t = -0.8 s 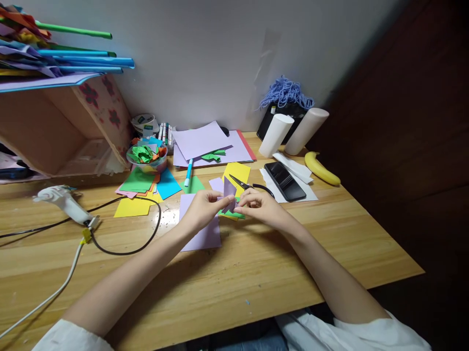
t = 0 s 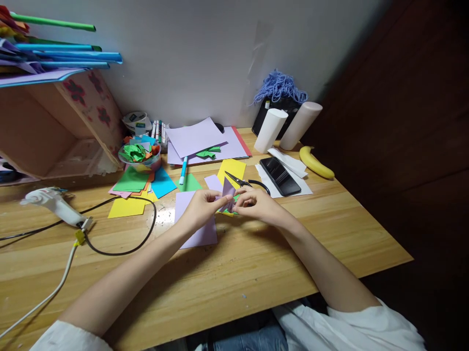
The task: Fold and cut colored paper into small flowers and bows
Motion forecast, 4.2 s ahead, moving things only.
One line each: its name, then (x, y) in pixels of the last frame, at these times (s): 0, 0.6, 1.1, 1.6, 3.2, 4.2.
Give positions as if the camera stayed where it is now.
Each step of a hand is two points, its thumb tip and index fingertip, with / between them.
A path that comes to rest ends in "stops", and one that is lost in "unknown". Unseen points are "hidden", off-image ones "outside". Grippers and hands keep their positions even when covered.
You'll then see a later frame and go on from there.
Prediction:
lavender folded paper bow: (229, 194) (230, 195) (223, 190) (225, 192) (218, 195) (221, 197)
left hand: (233, 197)/(223, 212) (235, 198)/(230, 211) (231, 197)/(228, 197) (233, 201)/(229, 195) (221, 192)/(220, 200) (224, 194)/(225, 197)
right hand: (234, 211)/(235, 213) (237, 210)/(239, 213) (253, 181)/(259, 174) (270, 179)/(283, 168) (225, 195)/(228, 198) (224, 196)/(231, 197)

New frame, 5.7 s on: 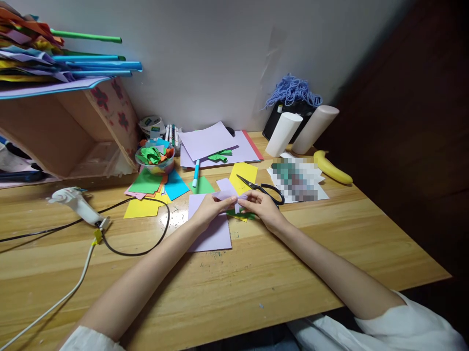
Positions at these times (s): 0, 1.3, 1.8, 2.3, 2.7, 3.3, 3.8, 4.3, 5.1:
right hand: (238, 202)/(239, 200) (238, 202)/(241, 202) (241, 198)/(239, 198) (239, 202)/(240, 202) (239, 202)/(242, 204) (239, 203)/(240, 196) (244, 194)/(243, 191) (245, 195)/(242, 195) (248, 212)/(241, 212)

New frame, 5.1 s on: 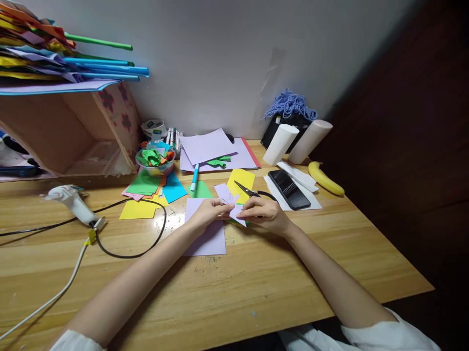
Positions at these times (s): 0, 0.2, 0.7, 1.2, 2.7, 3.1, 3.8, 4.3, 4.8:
right hand: (245, 218)/(237, 217) (242, 222)/(236, 221) (239, 225)/(234, 223) (241, 217)/(237, 212) (239, 210)/(233, 212) (235, 212)/(234, 213) (236, 210)/(239, 211) stops

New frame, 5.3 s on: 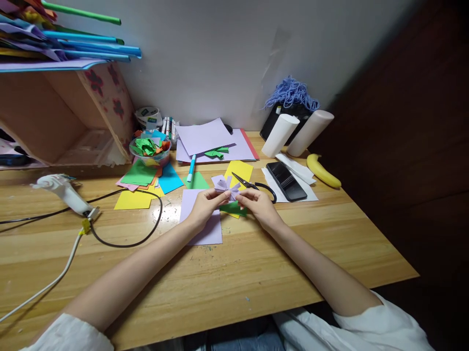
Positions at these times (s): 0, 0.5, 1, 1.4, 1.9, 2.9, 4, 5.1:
lavender folded paper bow: (230, 190) (230, 193) (232, 194) (231, 194) (231, 196) (228, 194) (192, 238) (192, 238)
green folded paper bow: (216, 153) (216, 153) (216, 153) (216, 153) (216, 153) (216, 153) (217, 168) outside
left hand: (230, 193)/(231, 194) (231, 193)/(232, 198) (233, 194)/(233, 199) (233, 197)/(232, 199) (232, 197)/(230, 203) (231, 194)/(229, 198) (174, 204)/(179, 207) outside
right hand: (235, 197)/(235, 198) (235, 197)/(238, 203) (234, 198)/(238, 200) (237, 195)/(235, 200) (234, 198)/(238, 209) (232, 200)/(236, 213) (224, 161)/(224, 161) unknown

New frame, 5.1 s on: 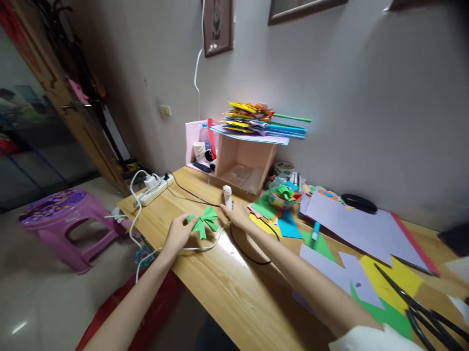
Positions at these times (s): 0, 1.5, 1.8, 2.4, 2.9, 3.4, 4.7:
green folded paper bow: (204, 221) (196, 216) (200, 216) (199, 216) (181, 217) (186, 223) (309, 248)
white hot glue gun: hidden (229, 214) (233, 212) (230, 213) (232, 192) (228, 196) (228, 196)
left hand: (202, 216)/(199, 223) (193, 211)/(193, 216) (196, 209)/(196, 216) (195, 209)/(196, 215) (177, 210)/(180, 214) (182, 217)/(184, 222) (300, 236)/(295, 244)

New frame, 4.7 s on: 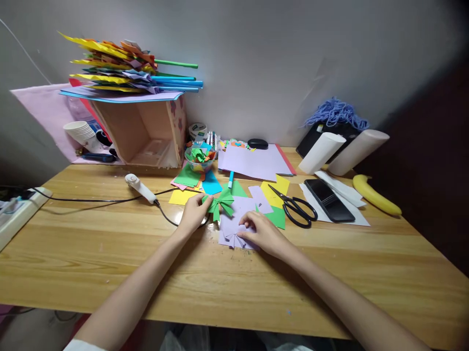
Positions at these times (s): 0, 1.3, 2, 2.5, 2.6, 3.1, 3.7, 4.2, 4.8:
lavender folded paper bow: (236, 237) (233, 222) (236, 221) (235, 220) stops
green folded paper bow: (221, 203) (238, 218) (238, 224) (238, 222) (238, 220) (236, 219) (237, 220) (234, 220) (233, 220)
left hand: (214, 196)/(214, 204) (233, 212)/(238, 215) (238, 215)/(240, 218) (238, 220)/(236, 218) (238, 220)/(236, 218) (238, 217)/(236, 221) (238, 220)/(236, 225) (235, 216)/(232, 220) (235, 215)/(232, 219)
right hand: (241, 233)/(242, 227) (243, 221)/(241, 222) (245, 219)/(242, 217) (242, 218)/(242, 208) (242, 216)/(243, 203) (238, 217)/(238, 218) (238, 218)/(239, 220) (241, 212)/(244, 219) (240, 216)/(244, 219)

